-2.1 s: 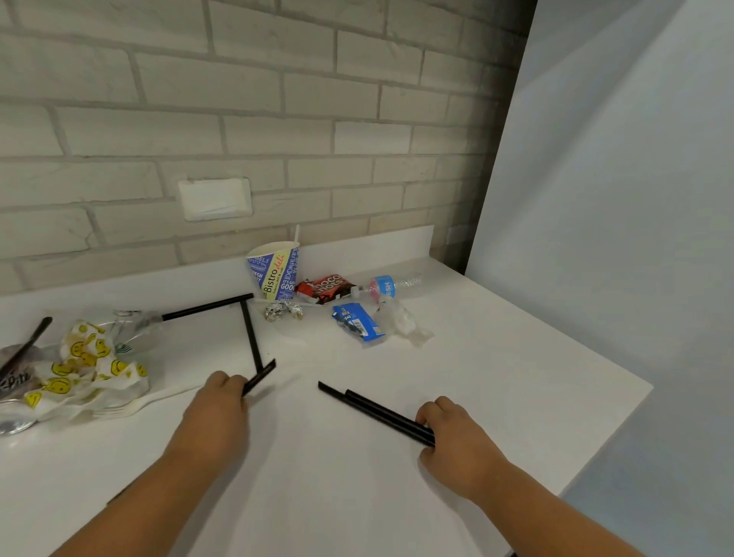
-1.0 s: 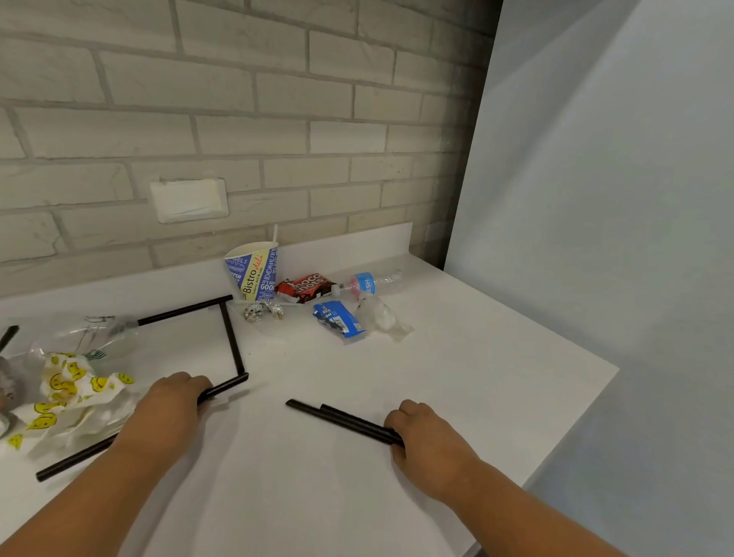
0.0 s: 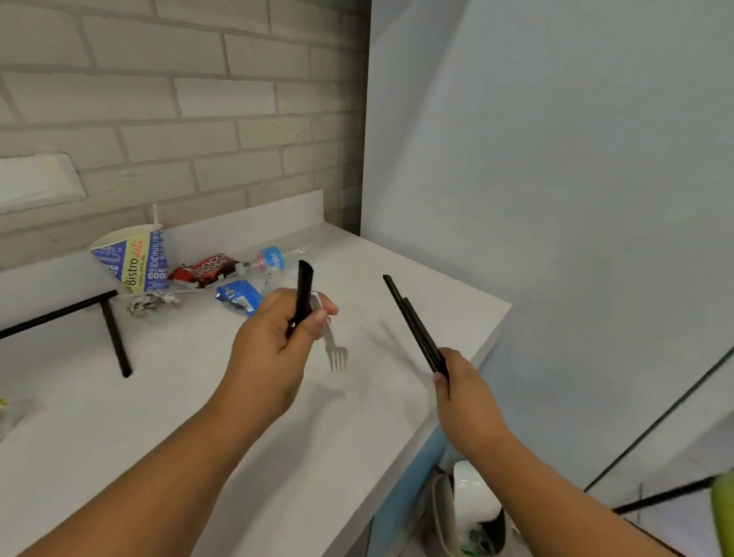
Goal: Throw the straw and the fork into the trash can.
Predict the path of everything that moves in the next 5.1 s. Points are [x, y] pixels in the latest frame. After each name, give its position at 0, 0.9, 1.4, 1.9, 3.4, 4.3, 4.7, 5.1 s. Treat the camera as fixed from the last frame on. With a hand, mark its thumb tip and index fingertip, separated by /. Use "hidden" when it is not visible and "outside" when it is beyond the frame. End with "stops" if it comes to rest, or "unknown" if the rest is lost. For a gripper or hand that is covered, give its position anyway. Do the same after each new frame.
pair of black straws: [417, 328] [546, 496] [501, 539] outside hidden hidden hidden hidden
black straw: [302, 296] [526, 431] [473, 493] [448, 504] [482, 507] [484, 533] [469, 534] hidden
white plastic fork: [330, 341] [575, 482] [493, 522] [464, 535] [499, 544] hidden hidden hidden
left hand: [320, 308]/[337, 304] [536, 440]/[547, 445] [478, 499]/[489, 499] [453, 510]/[460, 510] [488, 515]/[489, 501] [480, 530]/[481, 529] [463, 529]/[466, 514] [434, 530]/[438, 520]
right hand: [437, 367]/[429, 355] [573, 525]/[559, 518] outside [480, 543]/[480, 542] [495, 538]/[488, 530] [486, 527]/[486, 524] [474, 535]/[473, 535] [464, 539]/[460, 540]

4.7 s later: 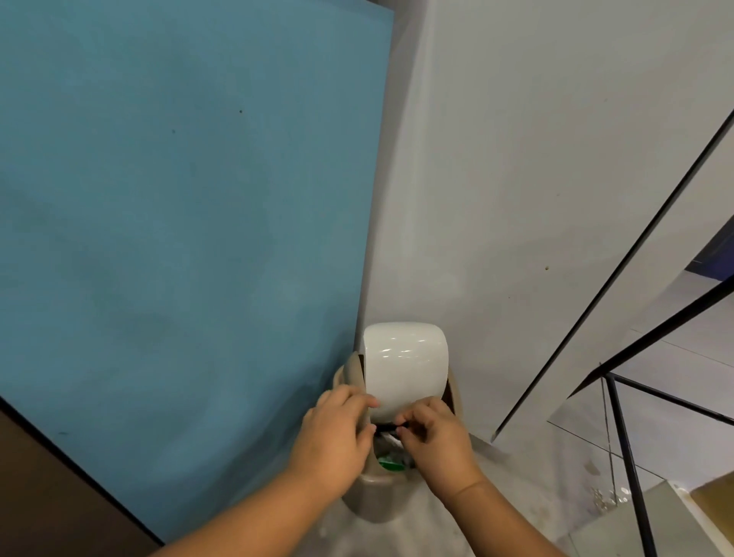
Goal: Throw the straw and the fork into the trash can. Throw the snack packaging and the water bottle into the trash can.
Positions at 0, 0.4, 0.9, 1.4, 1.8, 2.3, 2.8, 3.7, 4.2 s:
white trash can swing lid: [405, 368] [405, 368] [404, 380] [406, 394] [406, 394] [406, 394] [406, 394] hidden hidden
left hand: [375, 419]/[381, 393] [322, 433]/[329, 415] [317, 438]/[329, 424] [328, 404]/[343, 383] [346, 251]/[393, 187] unknown
right hand: [398, 430]/[394, 426] [383, 442]/[376, 444] [392, 440]/[377, 441] [427, 373]/[409, 369] [527, 191]/[495, 174] outside unknown

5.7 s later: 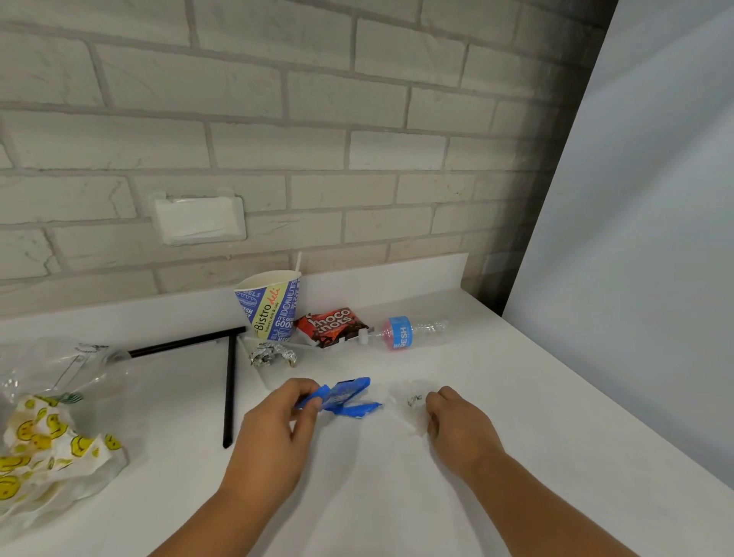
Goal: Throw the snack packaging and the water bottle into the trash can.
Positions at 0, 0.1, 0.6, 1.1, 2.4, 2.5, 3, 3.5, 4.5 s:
blue snack wrapper: [342, 396] [339, 403] [369, 458] [424, 434] [423, 433] [423, 435] [475, 513] outside outside
clear plastic wrapper: [411, 403] [409, 406] [368, 394] [403, 398] [397, 401] [412, 404] [505, 425] outside outside
plastic water bottle: [403, 333] [403, 333] [403, 333] [403, 333] [362, 364] [350, 382] [377, 466] outside outside
left hand: [317, 398]/[326, 398] [301, 396]/[309, 395] [338, 404]/[348, 401] [374, 373]/[375, 353] [342, 378]/[344, 354] [328, 400]/[327, 378] [338, 490]/[331, 466] outside outside
right hand: [436, 410]/[430, 412] [434, 412]/[427, 415] [367, 417]/[373, 419] [428, 415]/[439, 426] [425, 413]/[440, 425] [425, 414]/[442, 427] [488, 467]/[497, 429] outside outside

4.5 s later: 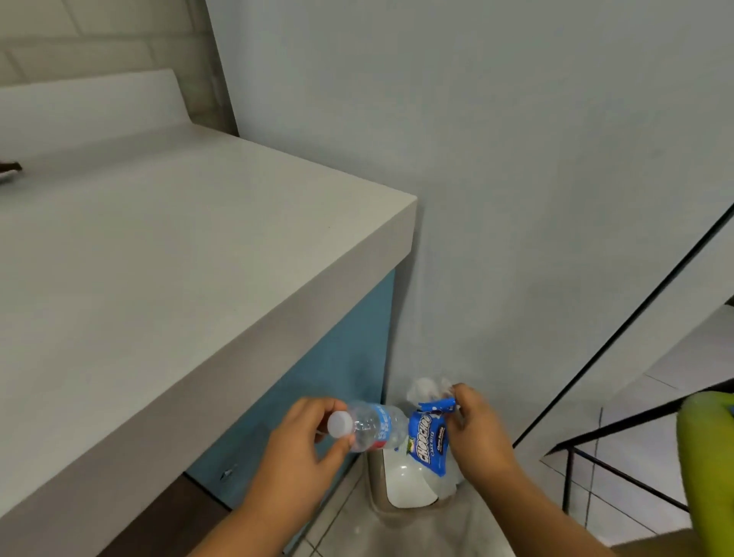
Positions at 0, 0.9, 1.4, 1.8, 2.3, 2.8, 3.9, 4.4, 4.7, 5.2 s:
blue snack wrapper: [430, 436] [403, 487] [397, 480] [403, 496] stops
clear plastic wrapper: [428, 390] [407, 467] [403, 469] hidden hidden hidden hidden hidden hidden hidden
plastic water bottle: [374, 426] [368, 481] [360, 492] [371, 489] [390, 487] [399, 483] [395, 484] [399, 485] stops
white trash can swing lid: [411, 480] [410, 438] stops
left hand: [350, 440]/[351, 420] [356, 482]/[351, 467] [346, 496]/[345, 475] [358, 488]/[359, 472] [389, 483]/[395, 468] [359, 484]/[365, 475] [338, 493]/[346, 480] [339, 495]/[349, 495] [349, 495]/[358, 492] [327, 485]/[339, 477]
right hand: [451, 414]/[446, 414] [420, 484]/[409, 471] [398, 484]/[405, 467] [410, 494]/[406, 469] [394, 492]/[392, 465] [402, 492]/[403, 473] [398, 487]/[397, 496] [395, 491]/[399, 502] [408, 483]/[404, 487] [402, 453]/[393, 458]

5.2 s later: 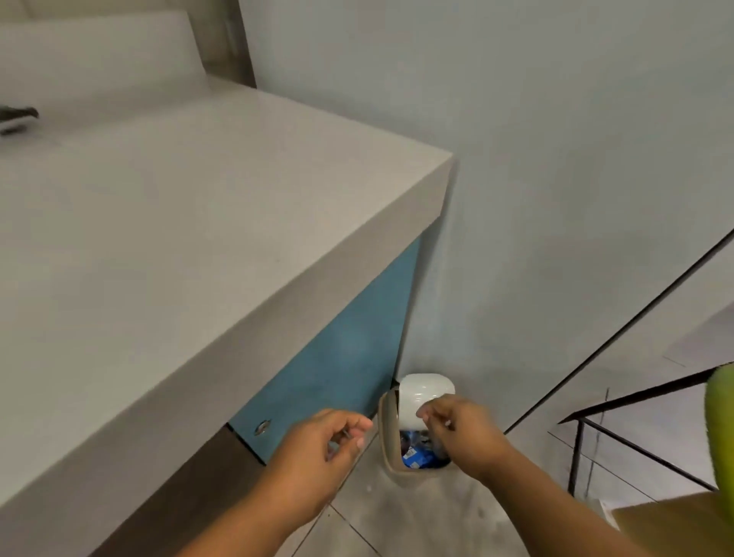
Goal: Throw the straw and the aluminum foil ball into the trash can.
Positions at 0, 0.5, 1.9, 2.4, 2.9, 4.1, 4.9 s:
left hand: [360, 438]/[373, 431] [107, 358]/[112, 299] outside outside outside outside outside
right hand: [428, 413]/[418, 418] [342, 306]/[320, 303] outside outside outside outside outside

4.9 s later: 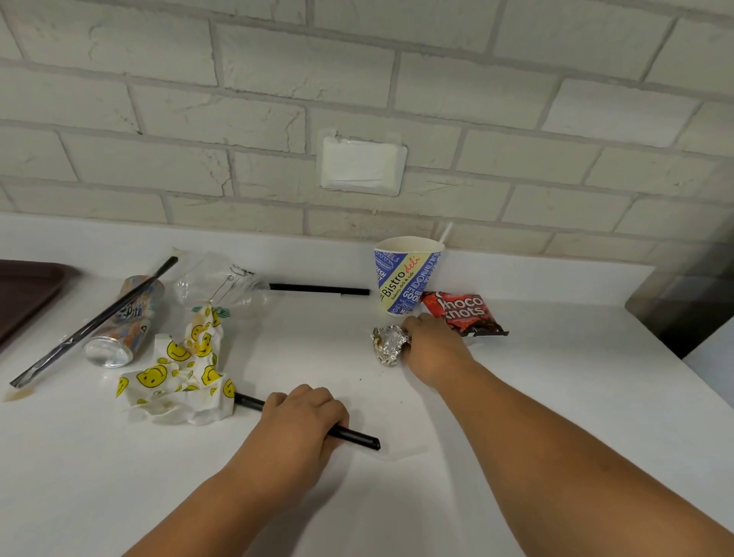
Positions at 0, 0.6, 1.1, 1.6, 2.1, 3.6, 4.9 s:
black straw: [306, 420] [310, 417] [325, 418] [297, 431] [329, 502] outside outside
thin white bendy straw: [385, 457] [394, 463] [450, 430] [443, 412] outside hidden outside
aluminum foil ball: [390, 343] [420, 394] [454, 434] [450, 463] [544, 548] outside outside
left hand: [339, 434]/[345, 432] [350, 456]/[354, 446] [390, 431]/[409, 417] [379, 451]/[391, 432] [437, 556]/[458, 555] unknown
right hand: [404, 346]/[405, 326] [437, 385]/[434, 371] [472, 429]/[467, 425] [475, 454]/[466, 436] [566, 542]/[554, 535] unknown

